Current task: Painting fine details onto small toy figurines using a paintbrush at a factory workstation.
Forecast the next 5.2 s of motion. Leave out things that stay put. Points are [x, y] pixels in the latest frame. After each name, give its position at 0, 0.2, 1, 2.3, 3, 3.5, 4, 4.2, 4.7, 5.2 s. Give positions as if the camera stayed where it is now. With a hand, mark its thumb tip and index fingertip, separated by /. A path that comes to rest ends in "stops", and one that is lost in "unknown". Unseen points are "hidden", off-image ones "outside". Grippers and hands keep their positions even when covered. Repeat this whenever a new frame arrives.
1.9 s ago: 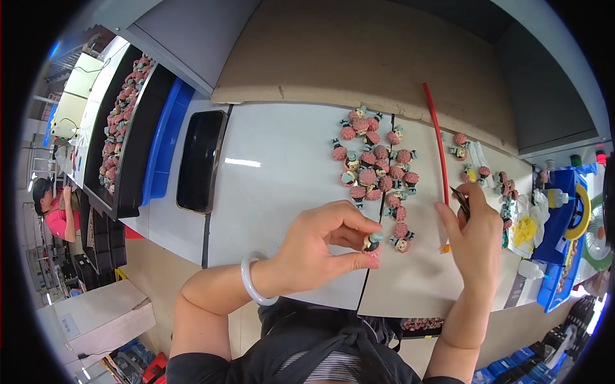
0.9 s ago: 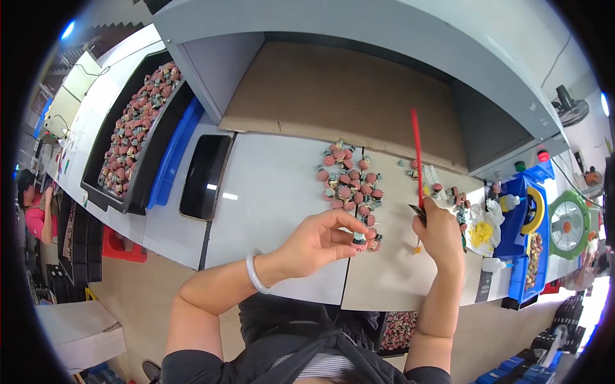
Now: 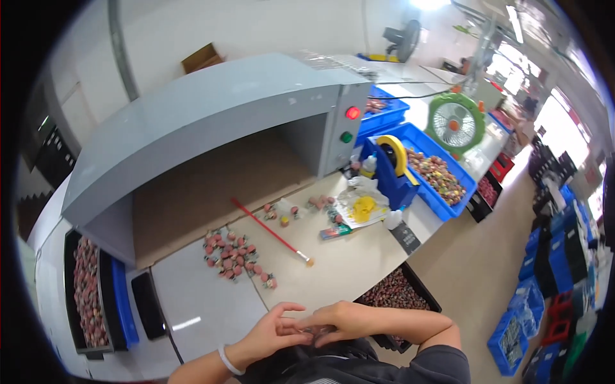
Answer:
black craft knife: hidden hidden [315, 240] [267, 271] [271, 290] [272, 292] [270, 291] [270, 291] [275, 269] hidden
pink-haired toy figurine: hidden hidden [234, 246] [244, 291] [246, 293] [249, 292] [249, 295] [248, 294] [245, 289] [247, 287]
left hand: [303, 339]/[304, 311] [314, 322]/[312, 298] [237, 254]/[236, 244] [251, 308]/[239, 284] [254, 309]/[238, 289] [257, 309]/[241, 291] [256, 307]/[244, 285] [256, 306]/[245, 285] [251, 305]/[239, 283] [248, 300]/[246, 279]
right hand: [319, 345]/[297, 326] [352, 297]/[350, 289] [299, 251]/[291, 240] [261, 275]/[261, 270] [257, 305]/[270, 289] [260, 306]/[272, 292] [260, 305]/[271, 289] [260, 306]/[271, 290] [258, 285]/[272, 274] [261, 280]/[259, 272]

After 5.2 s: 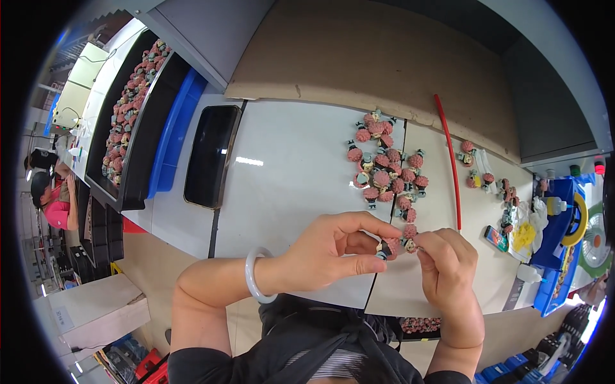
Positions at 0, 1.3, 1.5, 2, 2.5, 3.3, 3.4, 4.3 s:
black craft knife: hidden [435, 241] [449, 232] [432, 216] hidden hidden hidden [442, 263]
pink-haired toy figurine: [388, 249] [380, 221] [175, 119] hidden hidden hidden hidden hidden
pink-haired toy figurine: [362, 134] [362, 134] [362, 134] [338, 135] [402, 213] [402, 213] [400, 207] [403, 247]
left hand: [378, 270]/[393, 234] [367, 223]/[384, 211] [181, 127]/[169, 101] [325, 160]/[340, 149] [416, 237]/[403, 218] [415, 242]/[425, 211] [414, 234]/[422, 203] [392, 269]/[408, 227]
right hand: [411, 250]/[419, 240] [399, 249]/[428, 234] [428, 227]/[446, 231] [414, 216]/[429, 220] [392, 244]/[412, 225] [405, 238]/[424, 220] [410, 232]/[428, 213] [410, 265]/[428, 258]

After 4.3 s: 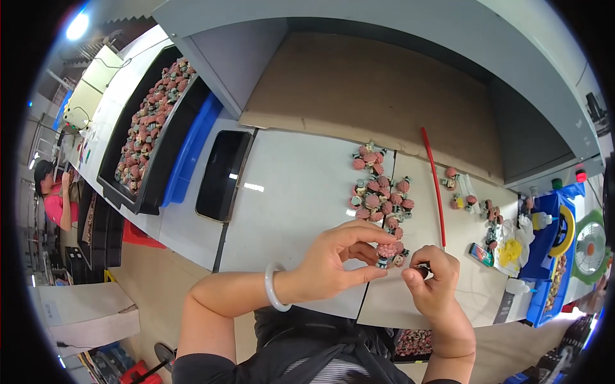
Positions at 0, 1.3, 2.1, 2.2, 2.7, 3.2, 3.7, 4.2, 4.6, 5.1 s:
red-handled paintbrush: [438, 195] hidden [497, 279] [499, 257] [450, 179] [435, 188] stops
black craft knife: [423, 270] hidden [448, 276] [441, 259] [447, 232] [448, 209] [433, 237] [415, 255] [413, 262] [412, 261]
pink-haired toy figurine: [385, 254] hidden [375, 248] [377, 243] [350, 212] hidden hidden hidden hidden hidden
pink-haired toy figurine: [370, 157] [370, 157] [370, 157] [370, 157] [370, 157] [370, 157] [363, 202] [385, 254] [383, 259] [386, 243]
left hand: [378, 275]/[390, 238] [408, 234]/[412, 210] [381, 264]/[376, 240] [381, 262]/[377, 236] [347, 222]/[346, 191] [256, 141]/[263, 128] [365, 195]/[359, 191] [381, 236]/[369, 245] [379, 246]/[371, 247] [379, 247]/[390, 228]

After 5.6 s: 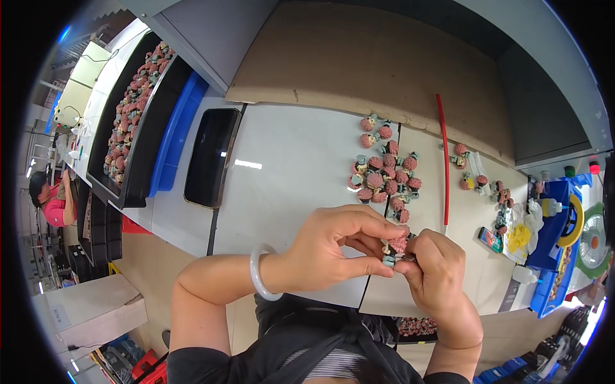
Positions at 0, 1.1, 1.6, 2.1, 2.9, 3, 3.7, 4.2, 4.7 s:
red-handled paintbrush: [447, 167] [447, 167] [447, 167] [447, 167] [516, 285] [500, 279] [442, 180] stops
black craft knife: [409, 258] [406, 265] [404, 263] [404, 263] [471, 273] [445, 270] [449, 209] [437, 230] [426, 257]
pink-haired toy figurine: [395, 250] [394, 258] [392, 257] [393, 257] [385, 233] [378, 230] hidden hidden hidden
pink-haired toy figurine: [368, 140] [368, 140] [368, 140] [368, 140] [368, 140] [368, 140] [368, 140] [385, 195] [390, 249]
left hand: [382, 274]/[400, 232] [379, 285]/[396, 246] [378, 280]/[397, 245] [378, 280]/[397, 245] [384, 252]/[380, 224] [382, 251]/[376, 223] [325, 136]/[328, 123] [380, 205]/[383, 187] [373, 255]/[394, 240]
right hand: [384, 266]/[411, 252] [378, 275]/[406, 262] [379, 272]/[408, 261] [378, 272]/[408, 261] [454, 261]/[462, 267] [424, 242]/[433, 244] [447, 219]/[456, 208] [415, 222]/[421, 206] [381, 266]/[401, 241]

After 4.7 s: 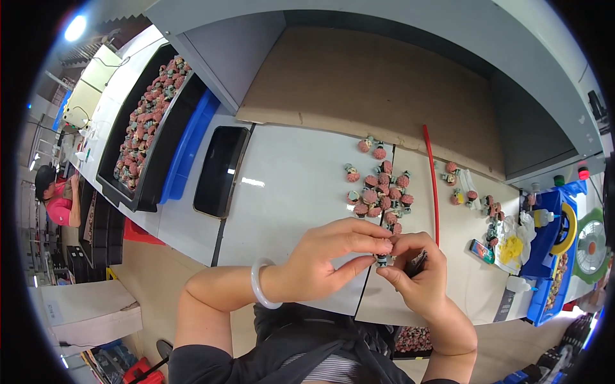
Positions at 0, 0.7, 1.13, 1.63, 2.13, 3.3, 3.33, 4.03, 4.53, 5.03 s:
black craft knife: [416, 264] [418, 267] [408, 271] [417, 268] [395, 269] [393, 271] [393, 271] [392, 273] [396, 273] [390, 273]
pink-haired toy figurine: [382, 256] [381, 262] [382, 264] [381, 260] [379, 263] stops
left hand: [367, 262]/[385, 247] [371, 281]/[387, 251] [377, 283]/[383, 247] [374, 282]/[385, 245] [375, 284]/[384, 248] [373, 290]/[385, 250] stops
right hand: [374, 272]/[393, 250] [389, 270]/[400, 248] [390, 263]/[385, 247] [401, 266]/[405, 260] [374, 277]/[390, 267] [371, 280]/[394, 270] [371, 281]/[394, 270] stops

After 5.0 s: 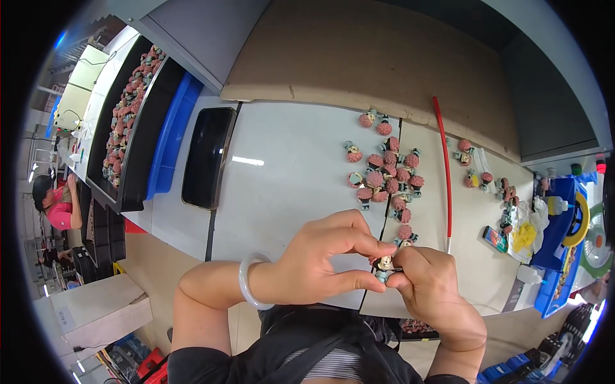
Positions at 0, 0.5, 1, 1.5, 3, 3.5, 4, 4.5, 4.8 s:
black craft knife: [398, 270] [396, 268] [398, 267] [399, 263] [464, 208] [448, 207] [441, 212] [432, 224] [430, 246]
pink-haired toy figurine: [383, 266] [382, 264] [382, 263] [381, 258] [179, 119] hidden hidden hidden hidden
pink-haired toy figurine: [366, 120] [366, 120] [366, 120] [366, 120] [366, 120] [384, 127] [368, 172] [373, 200] [375, 207]
left hand: [377, 293]/[389, 250] [375, 290]/[388, 248] [375, 289]/[387, 247] [374, 282]/[387, 243] [183, 136]/[168, 116] [384, 128]/[376, 118] [374, 178]/[382, 169] [374, 224]/[383, 196] [373, 226]/[382, 195]
right hand: [372, 282]/[398, 267] [371, 280]/[398, 265] [373, 278]/[401, 265] [378, 272]/[404, 259] [452, 217]/[463, 204] [436, 215]/[446, 205] [425, 214]/[437, 203] [414, 225]/[426, 216] [430, 223]/[426, 227]

